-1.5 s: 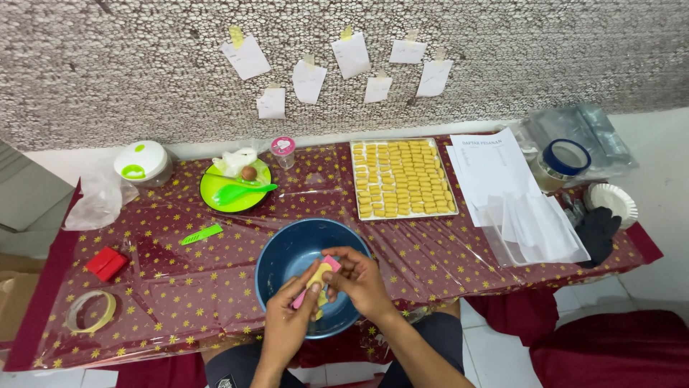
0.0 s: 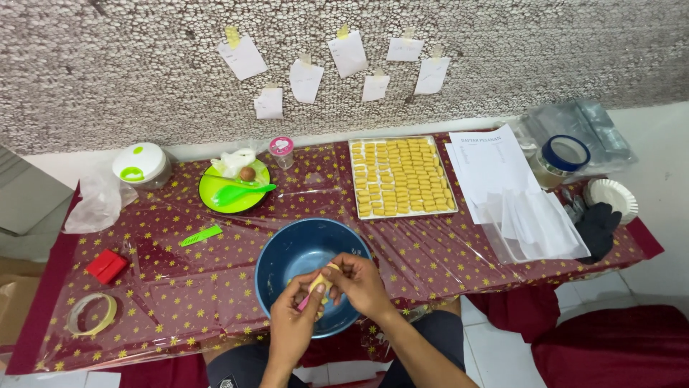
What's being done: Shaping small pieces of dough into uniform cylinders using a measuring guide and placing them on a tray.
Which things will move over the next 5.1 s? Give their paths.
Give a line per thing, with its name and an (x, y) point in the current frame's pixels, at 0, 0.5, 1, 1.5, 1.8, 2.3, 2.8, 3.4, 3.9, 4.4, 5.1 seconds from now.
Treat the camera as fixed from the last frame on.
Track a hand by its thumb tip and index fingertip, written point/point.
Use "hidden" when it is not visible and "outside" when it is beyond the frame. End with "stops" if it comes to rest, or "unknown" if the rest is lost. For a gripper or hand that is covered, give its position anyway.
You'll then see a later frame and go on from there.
pink plastic measuring guide: (310, 293) (310, 289) (313, 288) (294, 283) (306, 296) (314, 299) (311, 298) (313, 288) (312, 289) (318, 292) (324, 288)
small yellow dough piece: (321, 281) (320, 281) (320, 282) (295, 269) (312, 277) (316, 277) (316, 277) (317, 262) (315, 263) (318, 263) (326, 264)
left hand: (321, 287)/(324, 275) (319, 287)/(320, 277) (312, 285)/(317, 279) (293, 276)/(298, 260) (302, 275)/(313, 277) (312, 280)/(326, 273) (302, 275)/(324, 277) (305, 274)/(319, 265) (307, 270)/(318, 267) (324, 296)/(316, 260) (326, 297)/(320, 263)
right hand: (321, 271)/(323, 279) (324, 271)/(320, 269) (328, 264)/(323, 273) (323, 286)/(311, 282) (313, 272)/(309, 259) (320, 272)/(318, 262) (325, 261)/(313, 261) (313, 275)/(310, 246) (311, 280)/(307, 247) (314, 281)/(309, 245) (315, 281)/(318, 250)

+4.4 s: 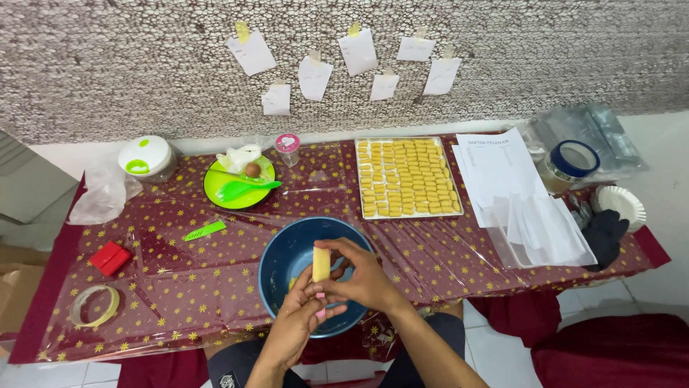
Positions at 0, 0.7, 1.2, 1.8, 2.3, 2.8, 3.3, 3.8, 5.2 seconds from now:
pink plastic measuring guide: (321, 293) (326, 289) (328, 286) (329, 287) (331, 285) (330, 285) (331, 285) (331, 289) (313, 276)
small yellow dough piece: (321, 264) (330, 265) (334, 262) (337, 265) (337, 272) (337, 272) (338, 271) (342, 274) (378, 186)
left hand: (326, 297)/(319, 260) (329, 298)/(323, 263) (326, 298)/(327, 262) (322, 300)/(319, 270) (322, 299)/(326, 267) (321, 302)/(328, 269) (323, 300)/(332, 271) (319, 299)/(332, 275) (304, 295)/(312, 273)
right hand: (317, 282)/(313, 245) (318, 282)/(321, 250) (320, 275)/(327, 245) (316, 270)/(321, 244) (324, 260)/(327, 240) (324, 258)/(327, 241) (328, 255)/(326, 245) (328, 253)/(328, 247) (382, 181)/(380, 176)

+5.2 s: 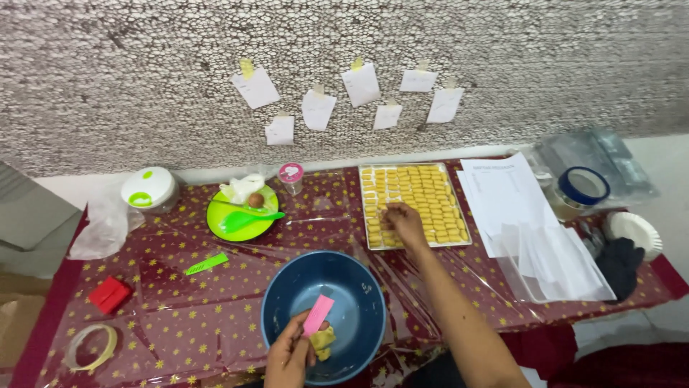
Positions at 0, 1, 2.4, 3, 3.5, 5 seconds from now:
pink plastic measuring guide: (318, 315) (311, 313) (321, 296) (319, 294) (317, 298) (298, 302)
small yellow dough piece: (384, 217) (369, 196) hidden hidden hidden hidden
small yellow dough piece: hidden hidden hidden hidden (337, 308) (344, 338)
right hand: (388, 211)/(386, 206) (379, 202)/(371, 192) (316, 334)/(321, 326) (330, 336)/(321, 339) (345, 321)/(346, 303) (331, 343)/(337, 343)

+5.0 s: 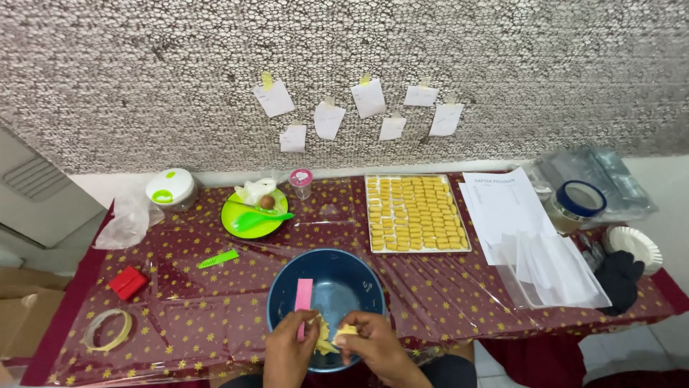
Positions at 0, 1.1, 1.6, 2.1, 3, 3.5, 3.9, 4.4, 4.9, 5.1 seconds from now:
pink plastic measuring guide: (304, 299) (299, 277) (329, 270) (302, 276) (305, 275) (331, 288) (317, 286) (312, 283) (301, 276) (274, 266)
small yellow dough piece: (346, 333) (325, 307) hidden hidden hidden hidden hidden hidden hidden (297, 335)
left hand: (318, 324)/(316, 317) (304, 302)/(313, 280) (272, 327)/(300, 278) (267, 300)/(305, 266) (270, 309)/(307, 269) (281, 314)/(308, 283) (271, 323)/(284, 282) (281, 337)/(281, 290) (298, 290)/(306, 265) (277, 278)/(283, 253)
right hand: (332, 337)/(338, 338) (323, 313)/(327, 303) (278, 360)/(267, 313) (275, 382)/(244, 310) outside/(256, 321) (301, 358)/(275, 290) outside/(248, 338) (268, 382)/(244, 329) (280, 333)/(282, 326) (287, 333)/(284, 313)

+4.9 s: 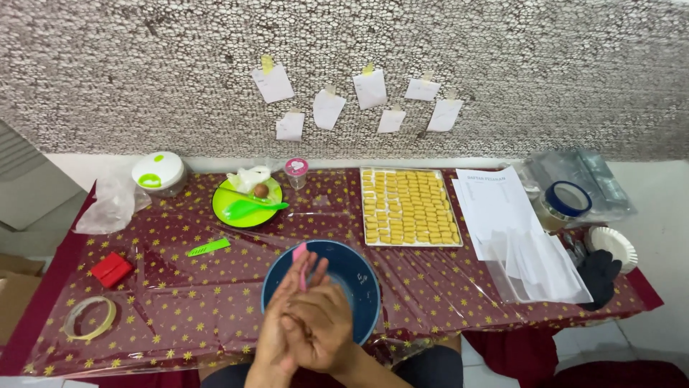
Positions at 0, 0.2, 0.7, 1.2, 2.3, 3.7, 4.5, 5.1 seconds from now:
pink plastic measuring guide: (301, 262) (275, 252) (319, 269) (325, 283) (324, 288) (329, 293) (314, 310) (313, 318)
small yellow dough piece: hidden (300, 321) (309, 306) (316, 294) (316, 297) (322, 301) (324, 299) (324, 305)
left hand: (299, 276)/(306, 251) (280, 264)/(284, 239) (311, 297)/(307, 265) (315, 298)/(322, 287) (313, 304)/(315, 292) (320, 307)/(322, 298) (323, 307)/(325, 300) (324, 307)/(327, 307)
right hand: (287, 318)/(287, 312) (291, 319)/(287, 299) (320, 291)/(311, 285) (317, 298)/(318, 263) (317, 306)/(314, 271) (323, 303)/(321, 293) (329, 293)/(323, 291) (330, 292)/(330, 298)

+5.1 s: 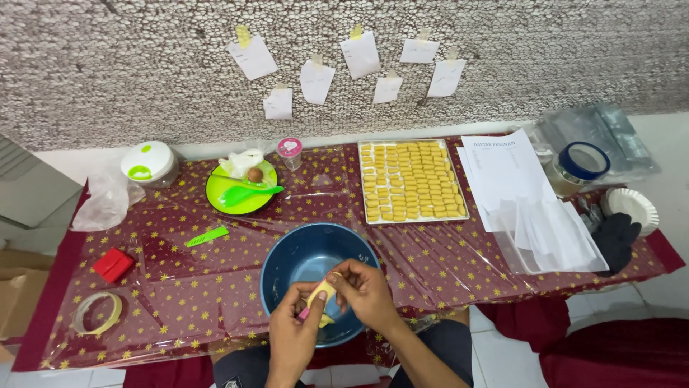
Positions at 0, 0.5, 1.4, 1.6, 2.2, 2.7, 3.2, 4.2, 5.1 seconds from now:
pink plastic measuring guide: (311, 305) (317, 301) (321, 282) (324, 287) (313, 300) (327, 288) (308, 306) (325, 305) (328, 302)
small yellow dough piece: (322, 291) (321, 292) (322, 276) (325, 282) (316, 278) (328, 287) (309, 278) (329, 278) (334, 276)
left hand: (322, 294)/(325, 293) (312, 294)/(317, 293) (310, 285)/(325, 277) (313, 287)/(330, 283) (302, 285)/(321, 292) (322, 292)/(335, 296) (286, 282)/(327, 281) (299, 283)/(341, 276) (302, 282)/(345, 277)
right hand: (327, 278)/(327, 284) (327, 283)/(321, 291) (325, 287)/(326, 272) (331, 278)/(335, 282) (315, 289)/(318, 255) (325, 282)/(321, 273) (309, 303)/(312, 261) (318, 302)/(323, 255) (317, 289)/(322, 253)

